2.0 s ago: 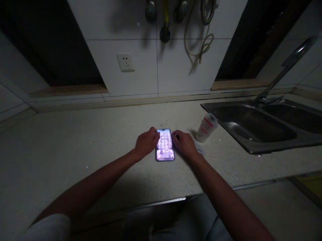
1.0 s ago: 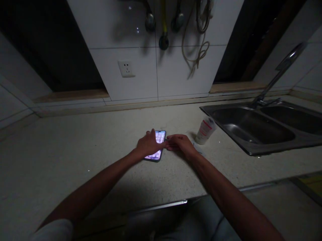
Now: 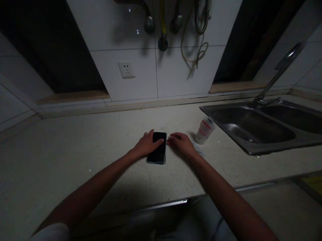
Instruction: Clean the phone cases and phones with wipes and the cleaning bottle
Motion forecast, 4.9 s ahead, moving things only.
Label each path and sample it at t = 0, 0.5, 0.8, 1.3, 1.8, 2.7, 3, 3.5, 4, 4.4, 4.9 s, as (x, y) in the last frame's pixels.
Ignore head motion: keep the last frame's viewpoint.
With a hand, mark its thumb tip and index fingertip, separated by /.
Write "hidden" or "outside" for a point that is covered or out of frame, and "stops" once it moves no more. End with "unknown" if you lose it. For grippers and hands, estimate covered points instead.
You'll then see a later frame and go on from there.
black smartphone: (157, 148) (158, 148) (158, 148) (158, 148) (158, 148) (159, 147) (162, 145) (157, 143) (157, 140) stops
left hand: (162, 140)/(154, 131) (150, 138)/(148, 142) (150, 138)/(149, 142) (150, 138)/(149, 141) (150, 138)/(148, 142) (160, 141)/(153, 145) (162, 139)/(161, 140) (157, 134)/(162, 136) (155, 130)/(160, 135) (156, 130)/(157, 135) (158, 131)/(159, 132)
right hand: (170, 137)/(169, 137) (171, 140)/(169, 142) (170, 141)/(169, 142) (171, 141)/(169, 142) (171, 141)/(168, 142) (166, 143)/(167, 145) (165, 141)/(163, 141) (166, 139)/(165, 134) (167, 139)/(167, 147) (167, 138)/(166, 146) (168, 140)/(165, 145)

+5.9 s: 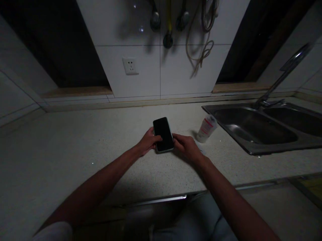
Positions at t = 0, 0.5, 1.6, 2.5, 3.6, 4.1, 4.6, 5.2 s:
black smartphone: (164, 135) (161, 135) (158, 140) (158, 144) (153, 133) (153, 133) (152, 132) (150, 133)
blue phone case: (169, 133) (164, 131) (157, 131) (155, 133) hidden (168, 137) stops
left hand: (165, 138)/(161, 129) (171, 137)/(162, 131) (161, 137)/(160, 133) (156, 141)/(163, 134) (159, 140)/(152, 128) (157, 138)/(150, 128) stops
right hand: (171, 141)/(167, 139) (168, 146)/(168, 129) (164, 146)/(161, 138) (166, 146)/(163, 143) unknown

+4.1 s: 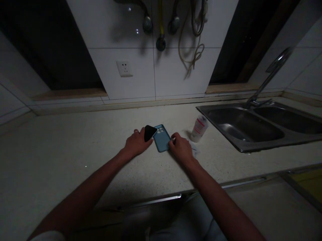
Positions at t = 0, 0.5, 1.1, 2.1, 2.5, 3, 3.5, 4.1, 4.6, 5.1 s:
black smartphone: (148, 134) (147, 133) (145, 134) (144, 134) (145, 133) (139, 140) stops
white wipe: (194, 150) (194, 150) (194, 150) (194, 150) (194, 150) (194, 150) (184, 146) (170, 144) (172, 148) (177, 150)
left hand: (152, 139)/(145, 129) (150, 138)/(142, 129) (150, 138)/(142, 130) (150, 138)/(141, 131) (153, 137)/(145, 128) (164, 151)/(167, 146) (166, 148)/(164, 148) (169, 156)/(172, 139) (172, 153)/(175, 140) (174, 153)/(177, 153)
right hand: (171, 141)/(171, 139) (169, 144)/(170, 137) (169, 145)/(170, 142) (169, 145)/(170, 141) (169, 145)/(169, 142) (172, 140)/(170, 137) (184, 151)/(184, 144) (179, 140)/(180, 136) (178, 142)/(181, 137) (180, 141)/(183, 138)

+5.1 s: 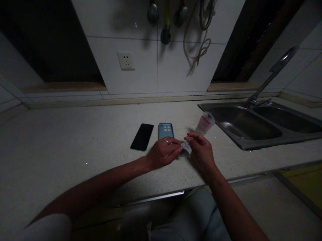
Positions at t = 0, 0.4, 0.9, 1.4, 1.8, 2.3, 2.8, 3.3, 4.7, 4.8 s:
white wipe: (186, 147) (177, 149) (175, 147) (179, 151) stops
left hand: (181, 150)/(184, 150) (177, 136)/(177, 144) (174, 130)/(173, 140) (180, 139)/(176, 143) (182, 144)/(179, 143) stops
right hand: (187, 138)/(188, 135) (186, 140)/(181, 135) (188, 137)/(183, 138) (195, 134)/(194, 138) (190, 136)/(191, 138) (187, 138)/(185, 142) (185, 140)/(184, 143) (184, 142)/(183, 144) stops

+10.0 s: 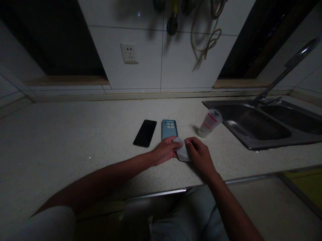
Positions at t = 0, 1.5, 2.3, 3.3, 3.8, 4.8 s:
blue phone case: (170, 131) (170, 131) (170, 131) (170, 131) (170, 131) (175, 140)
white wipe: (182, 150) (183, 145) (181, 146) (178, 146) (180, 147) (188, 142)
left hand: (185, 144)/(182, 142) (183, 138)/(184, 139) (182, 139)/(182, 140) (174, 136)/(175, 137) (181, 138)/(181, 143) (170, 141)/(168, 124)
right hand: (186, 141)/(184, 145) (189, 139)/(186, 139) (188, 140)/(184, 144) (189, 139)/(187, 139) (184, 143)/(181, 140) (191, 137)/(191, 141)

